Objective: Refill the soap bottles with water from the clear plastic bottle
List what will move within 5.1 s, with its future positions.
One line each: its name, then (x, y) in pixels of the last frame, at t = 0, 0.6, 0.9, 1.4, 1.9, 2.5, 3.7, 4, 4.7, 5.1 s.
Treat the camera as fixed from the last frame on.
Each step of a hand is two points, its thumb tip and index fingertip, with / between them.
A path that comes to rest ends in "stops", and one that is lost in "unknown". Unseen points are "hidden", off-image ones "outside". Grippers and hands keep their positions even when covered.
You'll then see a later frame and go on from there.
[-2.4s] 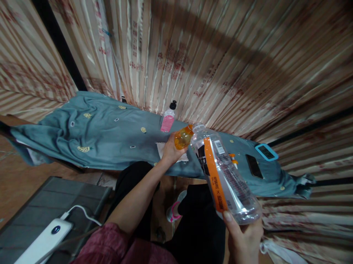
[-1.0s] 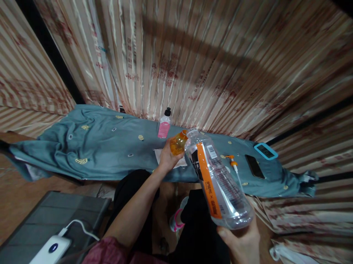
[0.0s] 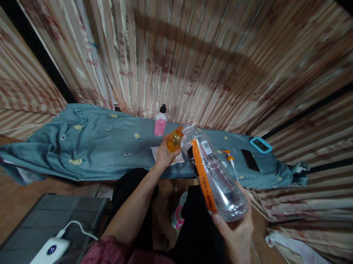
right hand: (212, 208)/(236, 185) (213, 208)/(233, 184) (213, 211)/(231, 185) (213, 212)/(231, 185) (211, 215)/(230, 184) (212, 210)/(234, 185) (216, 208)/(238, 185) stops

